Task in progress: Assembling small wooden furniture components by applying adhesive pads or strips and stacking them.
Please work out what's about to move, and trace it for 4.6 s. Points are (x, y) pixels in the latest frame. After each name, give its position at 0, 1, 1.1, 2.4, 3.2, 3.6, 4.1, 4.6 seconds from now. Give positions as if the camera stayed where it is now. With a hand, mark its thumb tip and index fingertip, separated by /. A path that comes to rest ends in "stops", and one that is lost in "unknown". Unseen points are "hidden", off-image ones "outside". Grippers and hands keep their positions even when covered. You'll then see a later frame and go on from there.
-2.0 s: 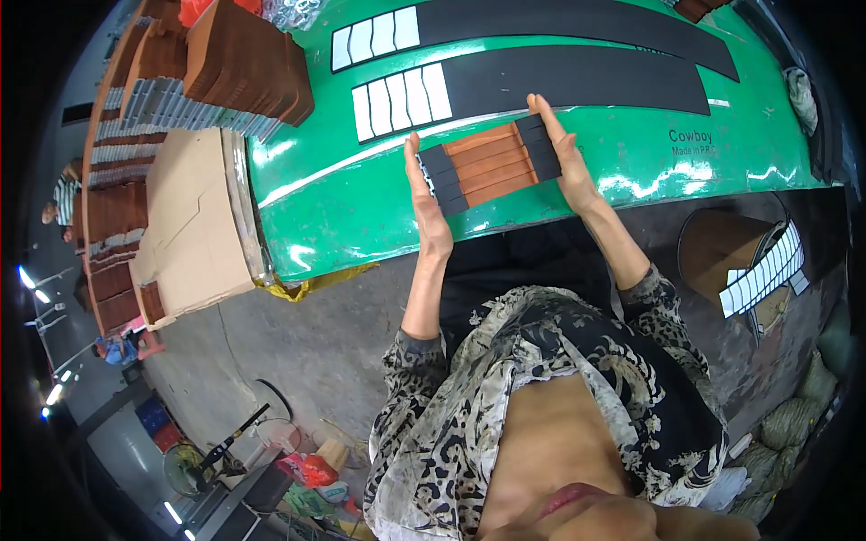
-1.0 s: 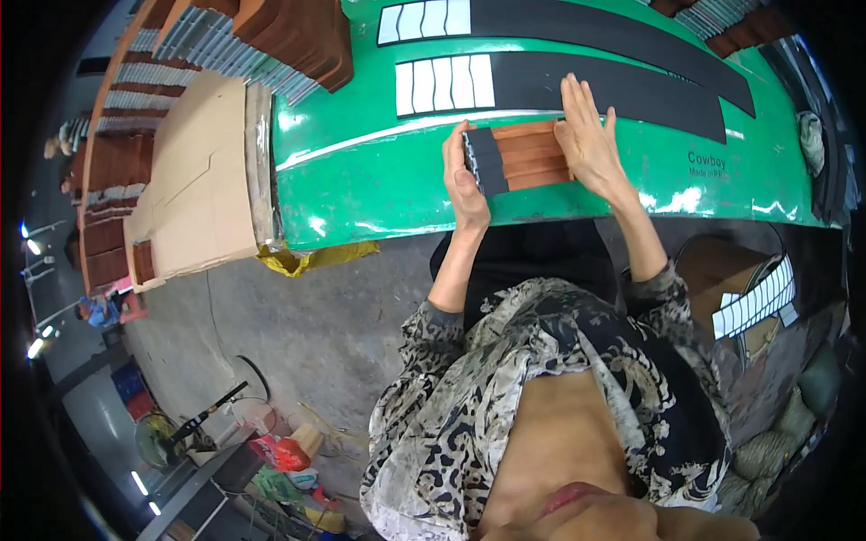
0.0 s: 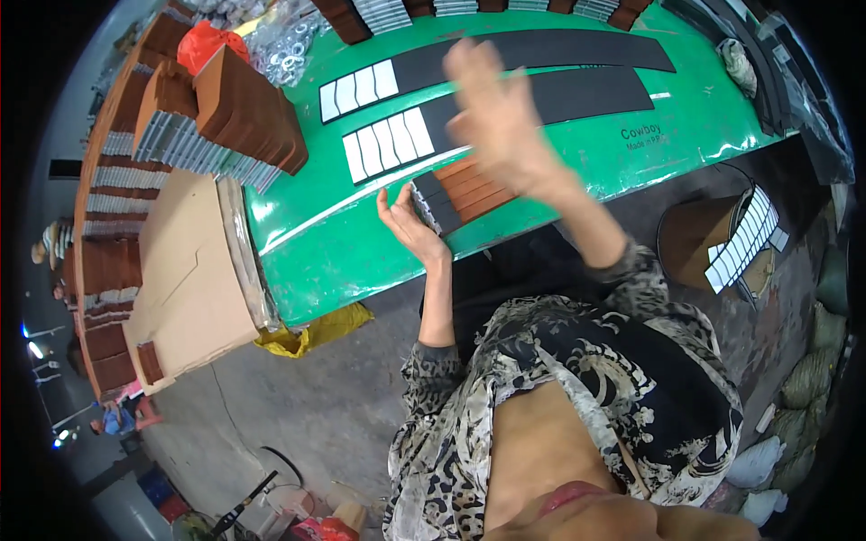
bundle of brown wooden pieces with black pads: (470, 189) (457, 198) (456, 198) (576, 91) (675, 121) (691, 60) (650, 11) (628, 7)
left hand: (392, 206)/(384, 191) (453, 246)/(391, 182) (451, 245)/(393, 182) (550, 129)/(537, 122) (638, 162)/(614, 141) (617, 169)/(626, 149) (604, 179)/(617, 158) (609, 185)/(622, 162)
right hand: (445, 132)/(459, 65) (516, 210)/(468, 155) (516, 207)/(469, 154) (578, 157)/(577, 123) (664, 166)/(648, 146) (686, 82)/(671, 80) (650, 13)/(636, 15) (629, 9)/(619, 14)

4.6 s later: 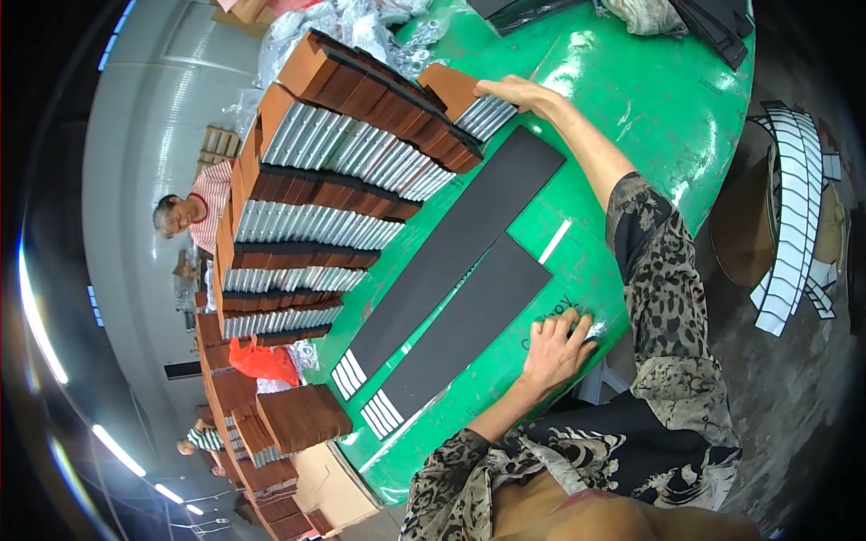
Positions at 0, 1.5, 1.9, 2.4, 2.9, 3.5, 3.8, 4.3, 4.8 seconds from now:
bundle of brown wooden pieces with black pads: (467, 101) (453, 189) (453, 189) (453, 189) (453, 189) (453, 189) (453, 189) hidden hidden
left hand: (589, 346)/(588, 317) (319, 450)/(309, 457) (306, 445)/(297, 456) (313, 438)/(299, 453) (307, 444)/(298, 454) (318, 433)/(301, 452) (305, 429)/(289, 451) (309, 426)/(292, 446) (311, 424)/(294, 444)
right hand: (473, 95)/(481, 96) (544, 351)/(554, 370) (533, 368)/(543, 380) (533, 373)/(541, 383) (530, 379)/(539, 386) (532, 382)/(539, 387) (496, 393)/(506, 399) (285, 424)/(303, 402) (276, 422)/(291, 400)

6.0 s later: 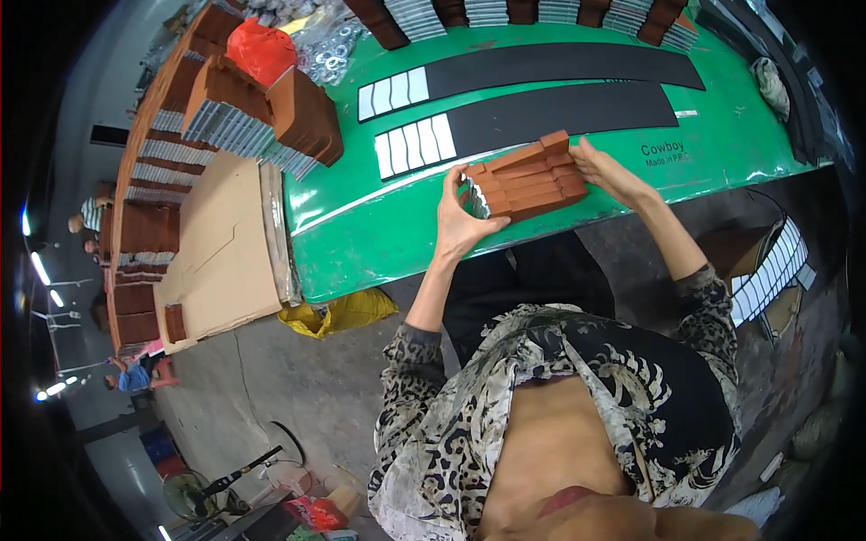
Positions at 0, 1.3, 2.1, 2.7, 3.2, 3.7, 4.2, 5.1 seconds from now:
left hand: (507, 223)/(465, 167) (524, 245)/(467, 169) (494, 226)/(477, 174) (491, 212)/(480, 168) (503, 213)/(484, 174) (500, 204)/(484, 167) (501, 204)/(487, 168) (495, 207)/(477, 173)
right hand: (580, 139)/(560, 150) (567, 131)/(558, 112) (453, 115)/(467, 117) (460, 105)/(470, 113) (464, 118)/(473, 111) (461, 106)/(471, 106) (472, 115)/(471, 110) (465, 108)/(465, 107)

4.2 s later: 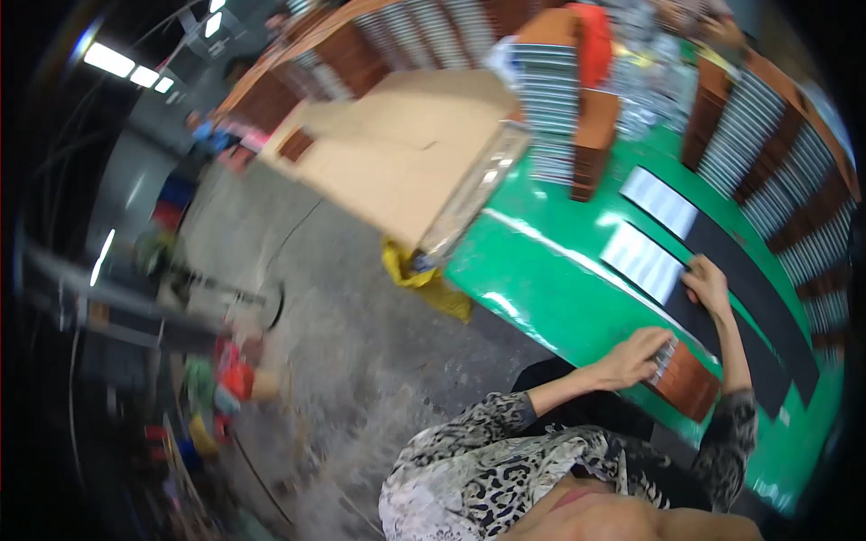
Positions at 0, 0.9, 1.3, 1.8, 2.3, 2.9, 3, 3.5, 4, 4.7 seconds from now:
bundle of brown wooden pieces with metal ends: (682, 379) (682, 379) (682, 379) (682, 379) (682, 379) (682, 379) (682, 379) (682, 379) (669, 378) (658, 389)
small black adhesive pad: hidden (675, 268) (678, 270) (702, 253) (705, 171) (754, 385) (753, 376) (699, 378) (689, 349) (734, 382)
right hand: (682, 275)/(684, 270) (683, 265)/(682, 262) (684, 258)/(684, 253) (704, 252)/(700, 246) (716, 190)/(699, 173) (754, 388)/(752, 365) (756, 384)/(752, 361) (701, 382)/(698, 368) (692, 353)/(687, 341) (735, 387)/(736, 376)

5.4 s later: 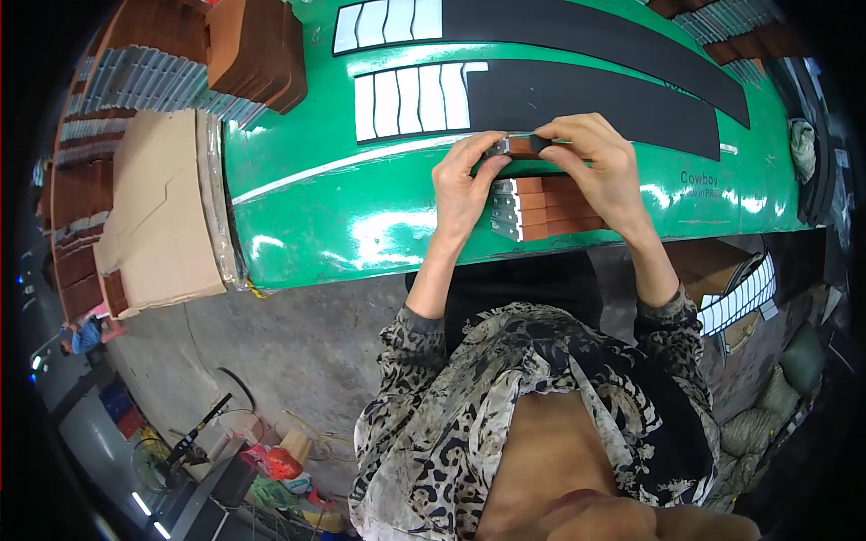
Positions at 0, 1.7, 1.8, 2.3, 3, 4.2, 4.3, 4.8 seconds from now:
small black adhesive pad: (539, 143) (523, 146) stops
right hand: (551, 151)/(548, 131) (533, 154)/(531, 134) (533, 157)/(532, 135) (528, 157)/(529, 135) (535, 160)/(531, 136) (536, 158)/(532, 135) (534, 160)/(529, 134) (551, 162)/(531, 143)

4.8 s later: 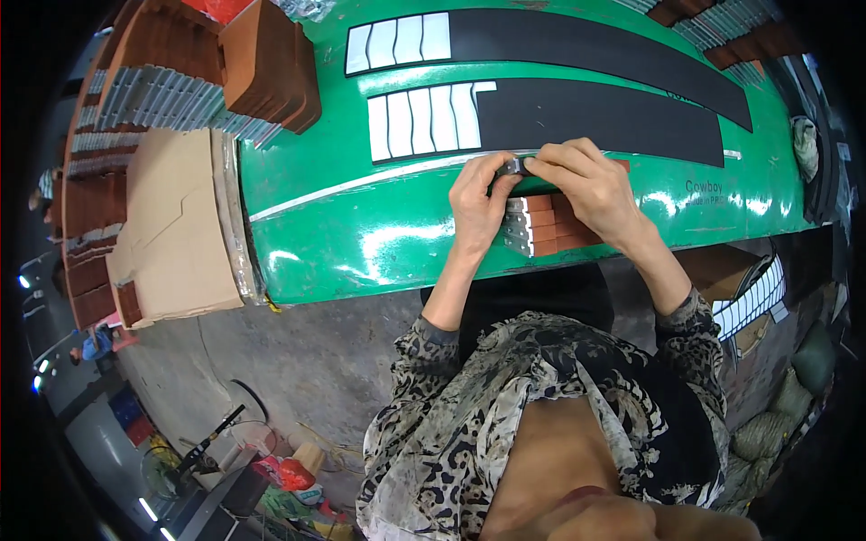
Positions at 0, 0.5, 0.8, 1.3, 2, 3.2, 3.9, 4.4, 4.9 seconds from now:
single brown wooden piece with metal end: (556, 202) (556, 202) (556, 202) (556, 202) (566, 199) (559, 192) (563, 194) (575, 196) (574, 197)
small black adhesive pad: (487, 97) (487, 97) (488, 100) (544, 88) (554, 200) (539, 191) (542, 193) stops
left hand: (516, 176)/(507, 160) (518, 178)/(511, 158) (521, 179)/(508, 161) (516, 175)/(504, 154) (515, 202)/(511, 185) (525, 195)/(524, 180) (526, 198)/(524, 182) (523, 198)/(521, 182) (518, 209)/(534, 194)
right hand: (558, 179)/(539, 162) (501, 106)/(492, 86) (501, 120)/(492, 90) (528, 103)/(546, 80) (559, 212)/(553, 187) (552, 199)/(553, 179) (553, 201)/(553, 182) (557, 201)/(556, 182) (546, 145)/(540, 125)

